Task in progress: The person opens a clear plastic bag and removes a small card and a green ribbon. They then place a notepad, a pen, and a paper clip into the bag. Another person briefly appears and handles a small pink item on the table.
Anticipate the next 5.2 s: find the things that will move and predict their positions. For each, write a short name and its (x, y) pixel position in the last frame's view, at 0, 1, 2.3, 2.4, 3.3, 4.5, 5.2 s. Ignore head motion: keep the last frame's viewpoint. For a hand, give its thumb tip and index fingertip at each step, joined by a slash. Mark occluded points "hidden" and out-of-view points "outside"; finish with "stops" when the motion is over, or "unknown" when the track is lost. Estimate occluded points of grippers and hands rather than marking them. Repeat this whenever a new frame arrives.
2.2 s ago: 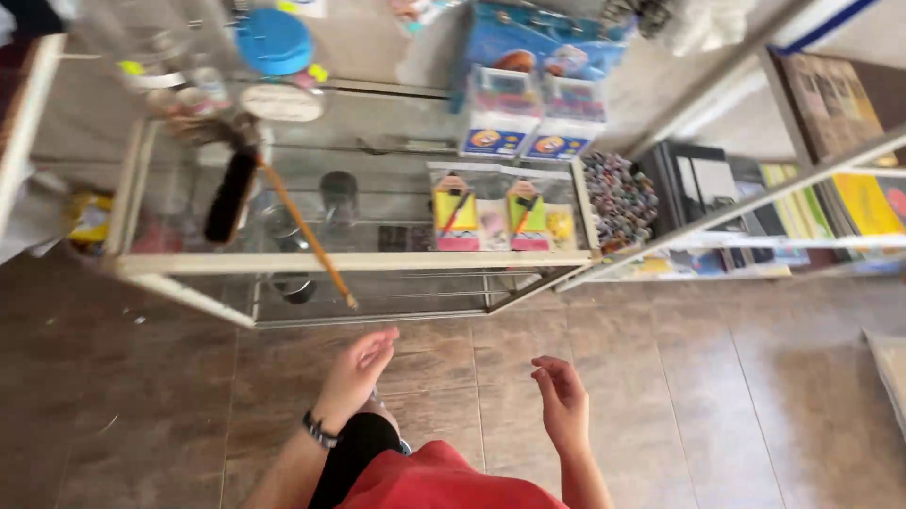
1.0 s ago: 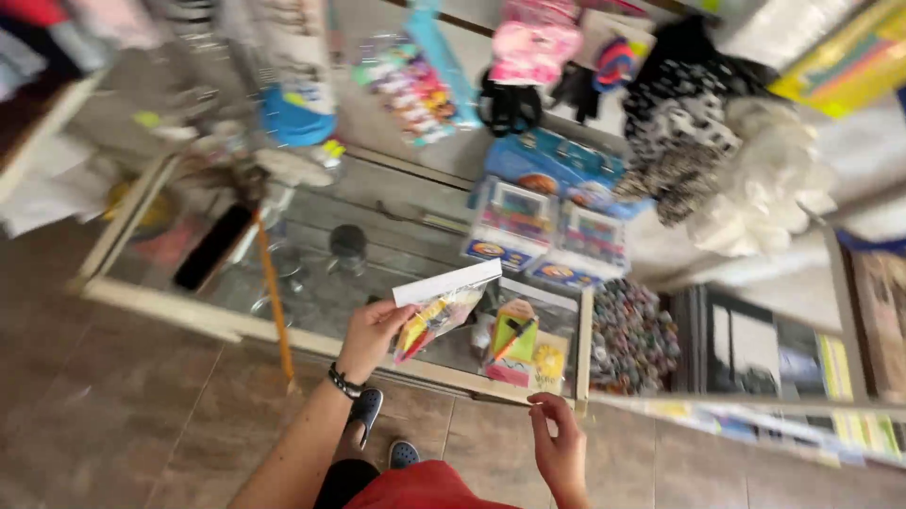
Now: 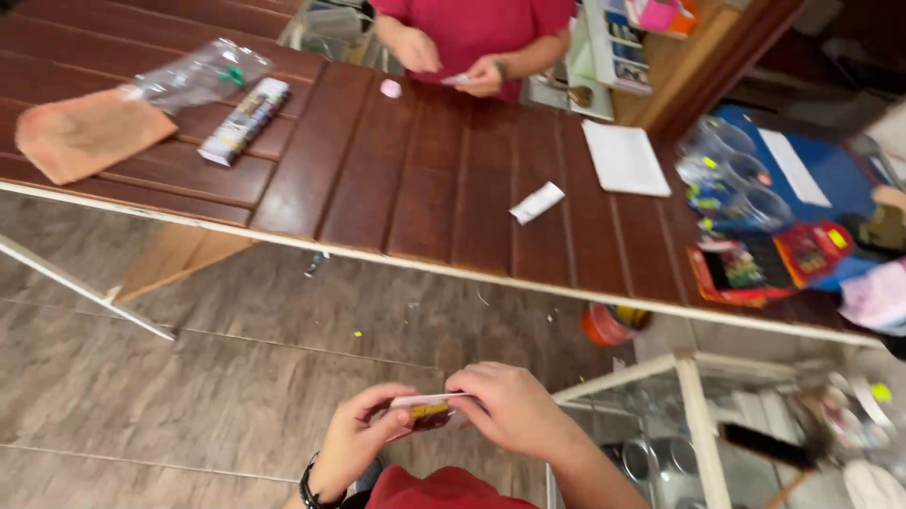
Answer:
clear plastic gift bag: (429, 413) (373, 169) (366, 179) (368, 179) (368, 173) (367, 171) (371, 183)
wide white paper header strip: (429, 399) (420, 172) (413, 181) (413, 181) (411, 169) (414, 166) (420, 193)
pencil-shaped yellow notepad: (429, 411) (357, 170) (345, 182) (347, 182) (346, 175) (349, 177) (351, 192)
left hand: (409, 415)/(413, 396) (358, 187)/(367, 182) (401, 211)/(412, 195) (401, 212)/(412, 194) (401, 214)/(416, 193) stops
right hand: (452, 398)/(454, 398) (429, 195)/(415, 196) (413, 217)/(415, 215) (416, 214)/(416, 213) (435, 202)/(427, 213) (430, 220)/(425, 230) (432, 189)/(441, 202)

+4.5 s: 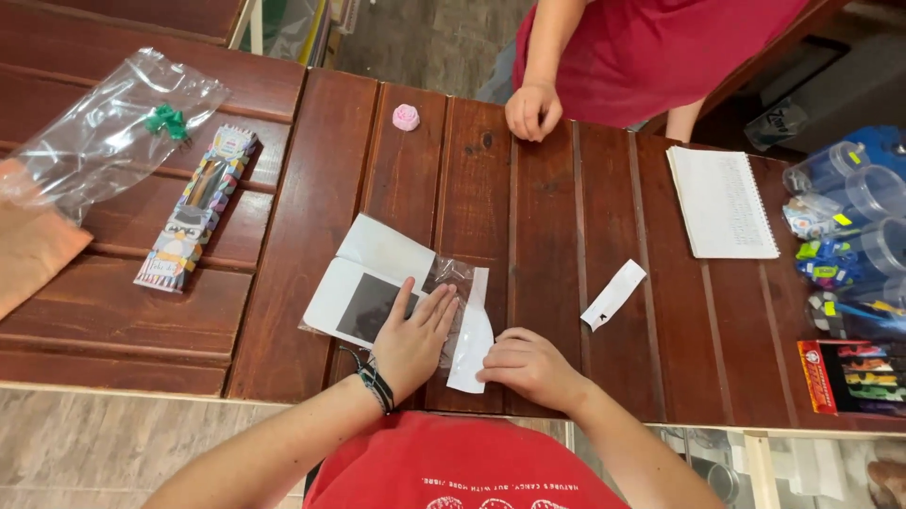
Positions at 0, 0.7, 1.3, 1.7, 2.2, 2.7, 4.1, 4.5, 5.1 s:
clear plastic gift bag: (394, 297) (396, 295) (397, 296) (398, 294) (397, 295) (397, 299) (402, 301) (398, 308) (427, 302)
wide white paper header strip: (473, 334) (469, 329) (479, 328) (482, 328) (476, 335) (473, 344) (631, 329) stops
pencil-shaped yellow notepad: (368, 308) (369, 311) (368, 312) (370, 310) (370, 309) (373, 314) (377, 314) (371, 318) (400, 281)
small card with pink rose: (388, 250) (386, 251) (384, 254) (387, 249) (387, 252) (388, 254) (404, 261) (406, 270) (406, 354)
left hand: (442, 332)/(458, 300) (443, 340)/(462, 296) (440, 337)/(459, 292) (476, 330)/(462, 298) (463, 320)/(458, 282) (462, 320)/(455, 283) (448, 346)/(435, 363) (428, 326)/(426, 324) (350, 307)/(352, 289)
right hand: (490, 380)/(479, 376) (476, 284)/(487, 294) (504, 294)/(506, 313) (494, 318)/(491, 318) (492, 310)/(487, 316) (501, 327)/(491, 327) (440, 407)/(443, 370) (423, 354)/(416, 347) (488, 236)/(480, 235)

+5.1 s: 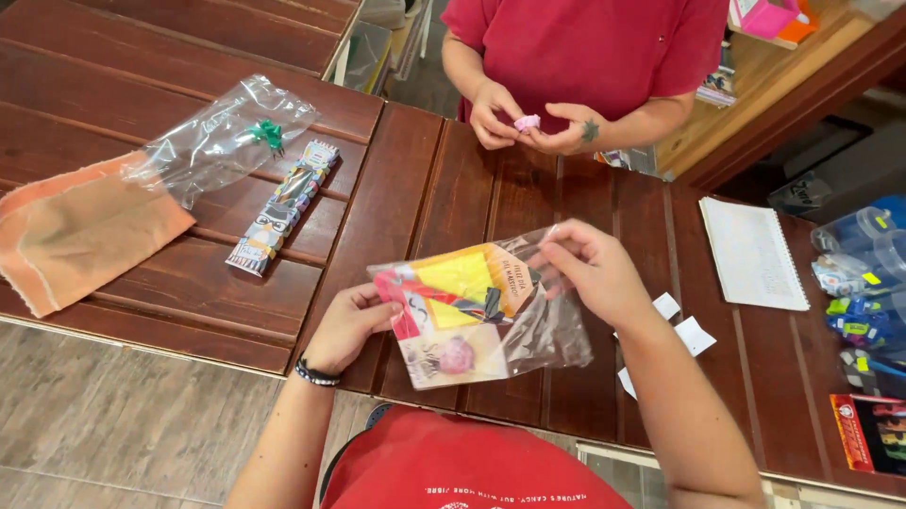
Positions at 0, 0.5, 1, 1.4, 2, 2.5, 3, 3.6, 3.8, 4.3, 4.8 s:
clear plastic gift bag: (478, 308) (469, 335) (481, 345) (482, 348) (485, 345) (489, 333) (489, 327) (490, 327) (490, 326) (487, 327) (484, 338)
pencil-shaped yellow notepad: (456, 287) (472, 311) (479, 322) (481, 323) (482, 319) (485, 312) (486, 311) (488, 311) (488, 310) (485, 311) (483, 317)
red and grey pen: (446, 297) (468, 309) (475, 318) (475, 321) (482, 318) stops
black binder clip: (493, 304) (501, 333) (512, 344) (514, 346) (512, 343) (513, 338) (517, 341) (518, 347) (518, 346) (519, 344) (541, 347)
small card with pink rose: (453, 356) (431, 362) (437, 373) (437, 375) (442, 368) (472, 375) (474, 368) (442, 355) (442, 355) (442, 355) (443, 363)
left hand: (409, 306)/(411, 290) (424, 293)/(439, 277) (427, 300)/(441, 284) (426, 306)/(438, 287) (417, 296)/(417, 267) (483, 343)/(482, 342) (484, 326)/(486, 326) (490, 328)/(492, 330) (489, 327)/(491, 329) (489, 325)/(492, 326) (424, 293)/(416, 282)
right hand: (547, 248)/(539, 247) (548, 327)/(536, 311) (536, 337)/(537, 328) (539, 339)/(539, 329) (540, 337)/(540, 328) (511, 356)/(518, 328) (496, 353)/(499, 317) (492, 357)/(501, 306) (491, 356)/(500, 301) (493, 359)/(501, 297) (524, 344)/(528, 321)

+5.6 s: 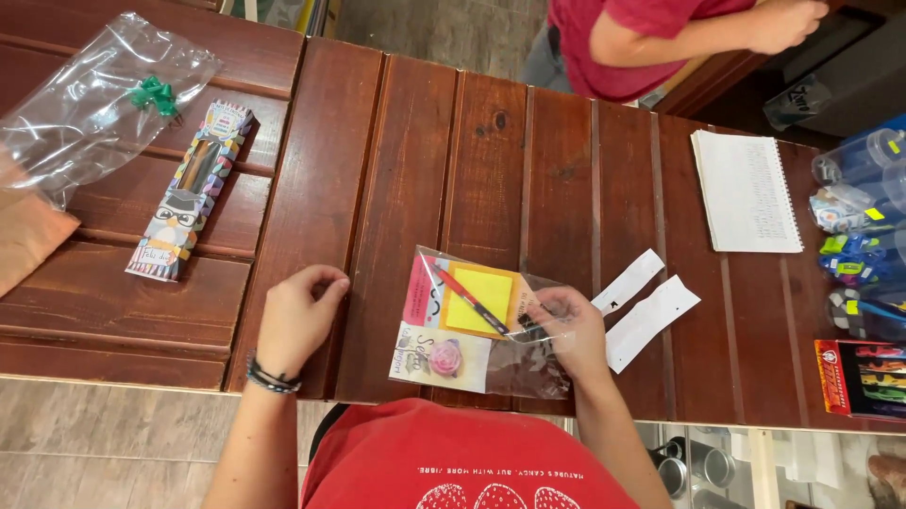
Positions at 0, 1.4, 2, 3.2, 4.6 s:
clear plastic gift bag: (481, 325) (473, 348) (481, 295) (450, 321) (451, 324)
pencil-shaped yellow notepad: (474, 300) (460, 320) (477, 281) (433, 336) (433, 339)
red and grey pen: (471, 301) (453, 326) (460, 287) hidden hidden
black binder clip: (531, 328) hidden hidden (493, 299) hidden
small card with pink rose: (440, 359) (429, 379) (434, 300) (427, 278) (431, 283)
left hand: (342, 284)/(345, 278) (413, 297)/(419, 286) (407, 272)/(421, 265) (471, 371)/(481, 352) (362, 343)/(363, 306)
right hand: (526, 305)/(538, 296) (513, 319)/(518, 317) (545, 287)/(545, 287) (508, 353)/(508, 349) (497, 357)/(479, 353)

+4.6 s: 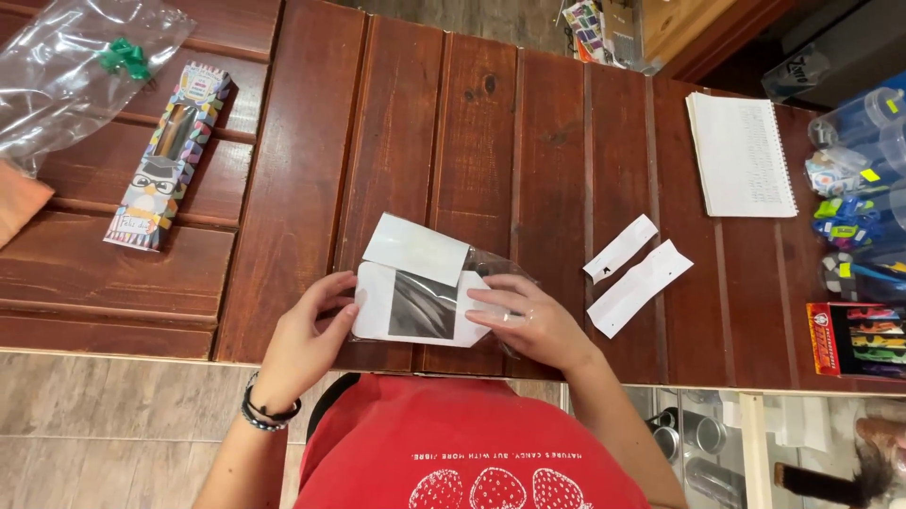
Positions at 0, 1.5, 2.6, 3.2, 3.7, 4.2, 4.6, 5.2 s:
clear plastic gift bag: (439, 287) (457, 293) (447, 270) (403, 220) stops
pencil-shaped yellow notepad: (422, 305) (478, 277) (495, 272) (584, 249) (515, 308) (427, 270) (430, 267) (437, 261)
red and grey pen: hidden (475, 274) (494, 272) (575, 250) (520, 317) (447, 278) (454, 274) (456, 282)
small card with pink rose: (418, 247) (413, 316) (413, 303) (367, 262) stops
left hand: (351, 310)/(350, 274) (402, 280)/(406, 236) (406, 216)/(413, 215) (374, 164)/(367, 126) (515, 296)/(508, 318) (437, 302)/(432, 277) (426, 304)/(430, 289) (429, 293)/(436, 274)
right hand: (487, 321)/(468, 318) (522, 293)/(522, 253) (543, 289)/(543, 249) (643, 259)/(634, 219) (552, 248)/(524, 216) (463, 285)/(462, 291) (443, 288)/(453, 289) (456, 279)/(457, 272)

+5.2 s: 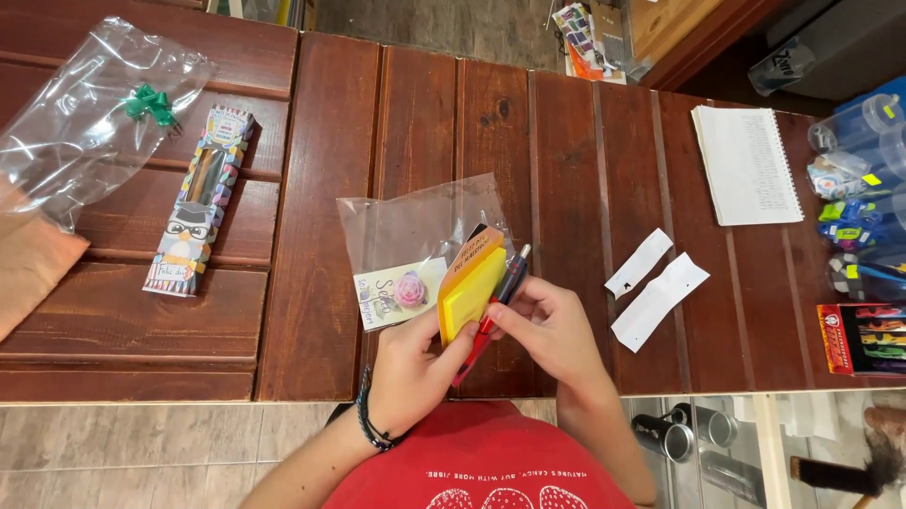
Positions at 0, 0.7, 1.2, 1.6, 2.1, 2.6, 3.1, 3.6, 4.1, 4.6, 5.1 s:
pencil-shaped yellow notepad: (473, 294) (476, 296) (479, 299) (484, 300) (481, 292) (454, 308) stops
red and grey pen: (493, 314) (501, 311) (507, 314) (515, 315) (528, 310) (572, 308) (570, 342) (555, 354) (513, 340) (434, 141) (279, 97)
left hand: (469, 328)/(474, 308) (478, 326)/(479, 307) (481, 328)/(481, 314) (487, 330)/(487, 313) (480, 314)/(480, 297) (454, 309)/(438, 281) (544, 360)/(544, 344) (542, 356)/(543, 354) (495, 332)/(498, 337) (320, 294)/(303, 283) (284, 322)/(285, 315)
right hand: (491, 310)/(489, 301) (499, 311)/(498, 304) (504, 313)/(505, 309) (512, 315)/(512, 315) (526, 304)/(527, 306) (583, 306)/(563, 297) (547, 358)/(558, 330) (536, 368)/(544, 343) (499, 351)/(503, 334) (427, 154)/(420, 122) (281, 103)/(286, 96)

